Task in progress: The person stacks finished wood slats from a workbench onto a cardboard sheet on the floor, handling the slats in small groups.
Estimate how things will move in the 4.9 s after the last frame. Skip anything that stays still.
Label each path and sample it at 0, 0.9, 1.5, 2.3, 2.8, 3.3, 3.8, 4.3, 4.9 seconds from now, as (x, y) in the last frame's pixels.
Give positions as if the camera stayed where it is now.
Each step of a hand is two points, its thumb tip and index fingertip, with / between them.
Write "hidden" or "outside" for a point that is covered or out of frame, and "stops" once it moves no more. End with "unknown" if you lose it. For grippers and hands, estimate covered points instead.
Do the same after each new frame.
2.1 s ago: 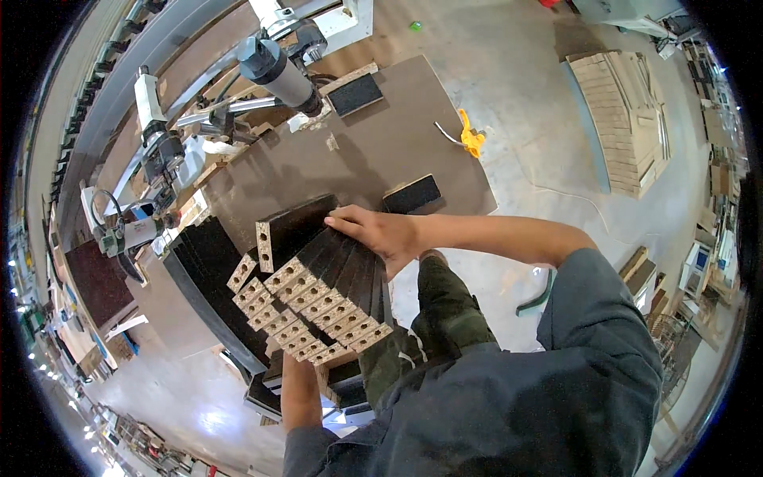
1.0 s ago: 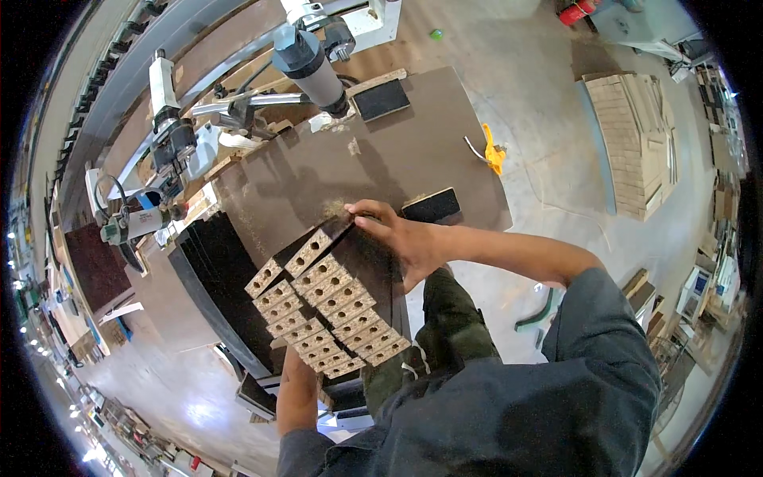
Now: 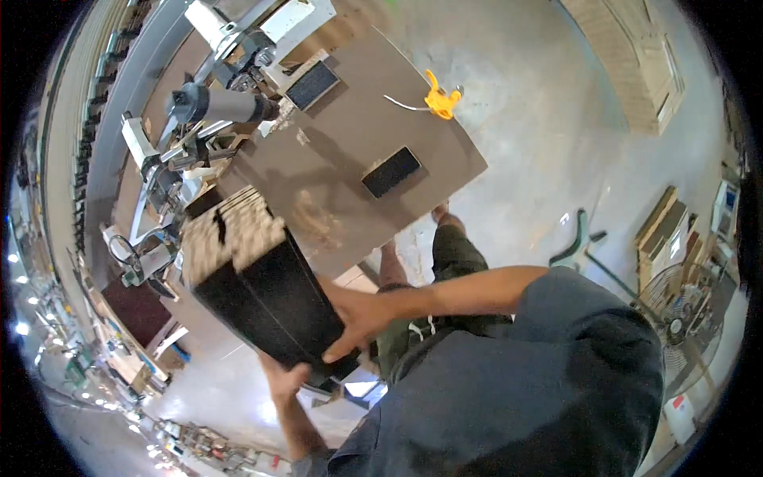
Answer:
large bundle of black drilled slats: (269, 292) (304, 279) (382, 327) (386, 394) (402, 365) stops
left hand: (306, 365)/(268, 313) (295, 256)/(286, 277) (381, 370)/(333, 315) (404, 401)/(393, 388) (416, 365)/(415, 353) (408, 362)/(408, 356) (431, 359)/(419, 346) (433, 359)/(431, 344) (427, 363)/(419, 349)
right hand: (334, 366)/(292, 268) (324, 268)/(274, 285) (425, 325)/(384, 312) (398, 406)/(396, 385) (405, 378)/(399, 364) (402, 367)/(396, 353) stops

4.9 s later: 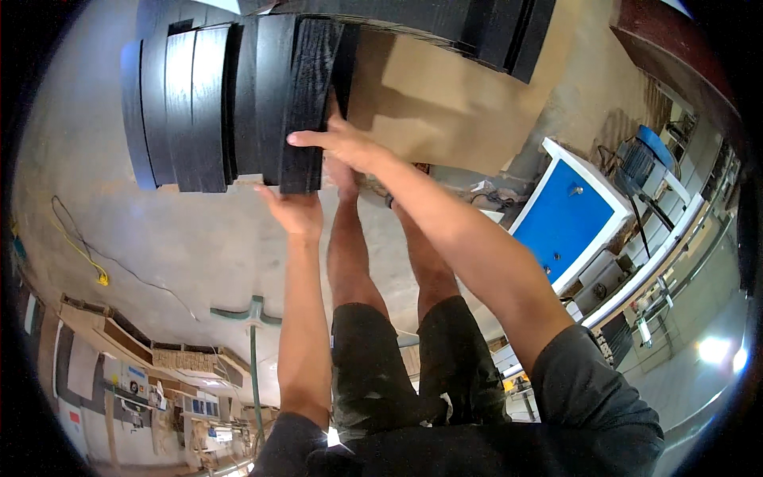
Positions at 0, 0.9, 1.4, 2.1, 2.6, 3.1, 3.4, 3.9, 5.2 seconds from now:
large bundle of black drilled slats: (296, 104) (297, 101) (291, 125) (312, 87) (282, 118) (292, 102) (292, 98) (293, 91) (285, 97)
small stack of black slats: hidden hidden hidden hidden hidden hidden hidden (329, 98) (365, 105)
left hand: (253, 186)/(282, 155) (243, 202)/(227, 192) (250, 190)/(279, 132) (267, 167)/(304, 148) (324, 143)/(248, 136) (324, 143)/(255, 129) (322, 142)/(254, 129) (307, 140)/(245, 128) (300, 140)/(251, 127)
right hand: (291, 142)/(314, 91) (290, 99)/(325, 70) (303, 84)/(298, 76) (316, 55)/(311, 58) (298, 65)/(313, 49) (283, 121)/(323, 61) (290, 126)/(337, 67) (298, 147)/(342, 99) (360, 121)/(375, 94)

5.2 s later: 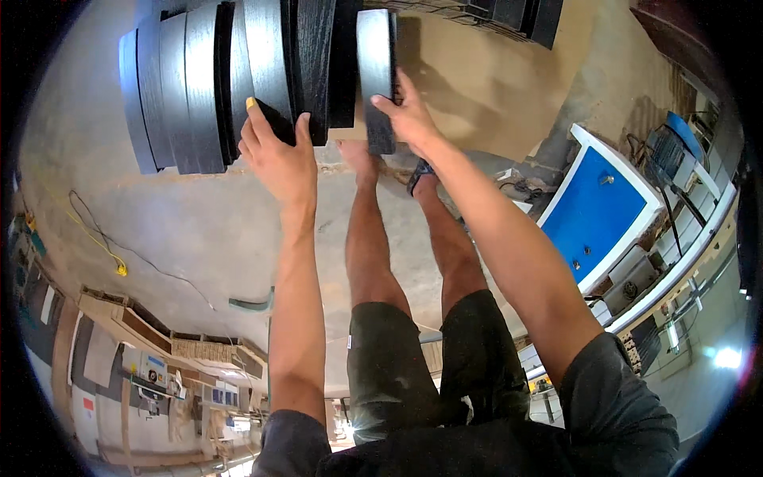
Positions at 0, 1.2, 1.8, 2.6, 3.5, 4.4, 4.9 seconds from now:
large bundle of black drilled slats: (286, 69) (315, 67) stops
bundle of black drilled slats: (644, 346) (644, 346) (644, 346) (644, 346) (643, 347) (624, 325) (623, 329)
small stack of black slats: (378, 81) (349, 72) (361, 75) hidden hidden hidden hidden
left hand: (305, 114)/(252, 102) (378, 147)/(352, 128) (282, 142)/(330, 98) (469, 228)/(447, 201) (642, 358)/(640, 337) (619, 326)/(617, 305) (623, 337)/(623, 308)
right hand: (373, 97)/(389, 70) (361, 41)/(355, 49) (361, 65)/(354, 63) (530, 328)/(524, 315) (640, 361)/(641, 334) (619, 346)/(616, 331) (618, 350)/(615, 332)

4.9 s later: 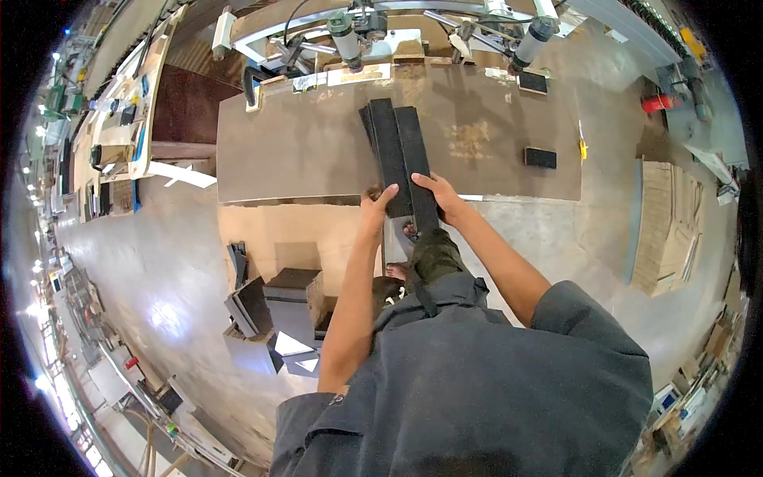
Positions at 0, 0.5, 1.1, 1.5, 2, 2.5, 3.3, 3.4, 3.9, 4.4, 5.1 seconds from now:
bundle of black drilled slats: (401, 161) (394, 137) (401, 139) (403, 155) (382, 151) (323, 185) (314, 262) (308, 286) (329, 354) (373, 362) (356, 332)
left hand: (394, 185)/(381, 183) (403, 193)/(385, 148) (403, 176)/(407, 149) (397, 175)/(397, 149) (368, 169)/(350, 126) (336, 165)/(318, 180) (299, 270)/(289, 254) (298, 296)/(289, 284) (332, 363)/(333, 352) (379, 363)/(386, 357) (368, 329)/(374, 327)
right hand: (414, 175)/(408, 177) (421, 186)/(421, 145) (421, 176)/(423, 120) (418, 178)/(422, 127) (383, 187)/(376, 154) (352, 181)/(311, 199) (319, 276)/(326, 278) (314, 296)/(324, 292) (329, 355)/(345, 345) (355, 331)/(364, 323) (353, 314)/(357, 314)

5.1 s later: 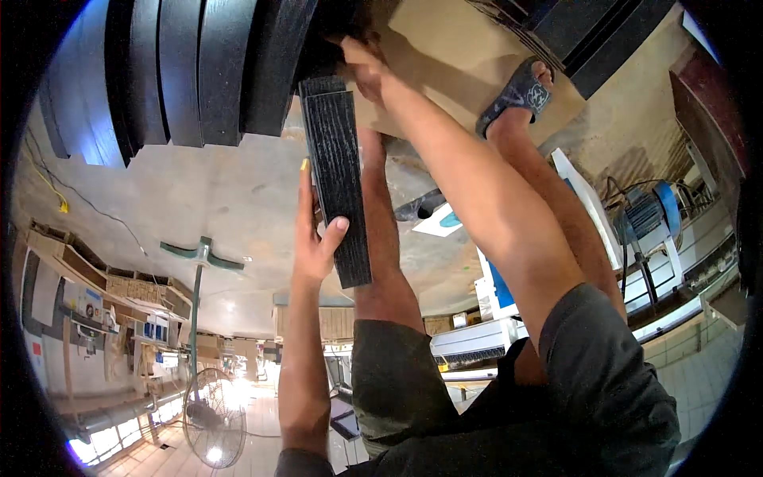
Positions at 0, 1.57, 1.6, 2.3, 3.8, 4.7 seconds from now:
bundle of black drilled slats: (336, 179) (338, 33) (338, 33) (338, 33) (338, 33) hidden
left hand: (342, 215)/(308, 166) (301, 123)/(303, 116) (298, 131)/(300, 123) (314, 205)/(312, 167) unknown
right hand: (331, 36)/(317, 35) (380, 71)/(384, 65) (393, 88)/(397, 81) (631, 190)/(613, 178) unknown

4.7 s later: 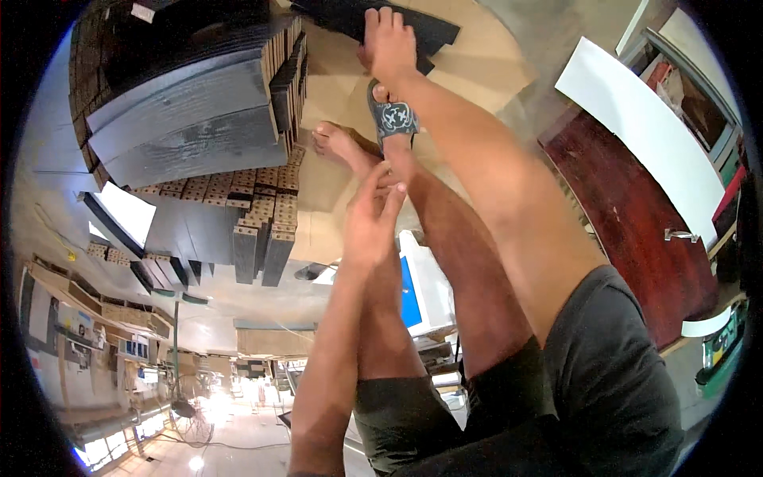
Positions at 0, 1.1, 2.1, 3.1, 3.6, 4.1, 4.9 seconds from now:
small bunch of black slats: hidden hidden hidden (199, 0) outside outside (404, 27)
left hand: (400, 186)/(389, 167) (396, 181)/(386, 167) (405, 173)/(397, 158) outside outside (493, 28)/outside (340, 76)/(323, 34)
right hand: (365, 47)/(373, 13) (375, 53)/(387, 30) (379, 29)/(389, 4) (436, 87)/(455, 71) (391, 28)/(404, 20) (501, 11)/outside (392, 54)/(423, 23)

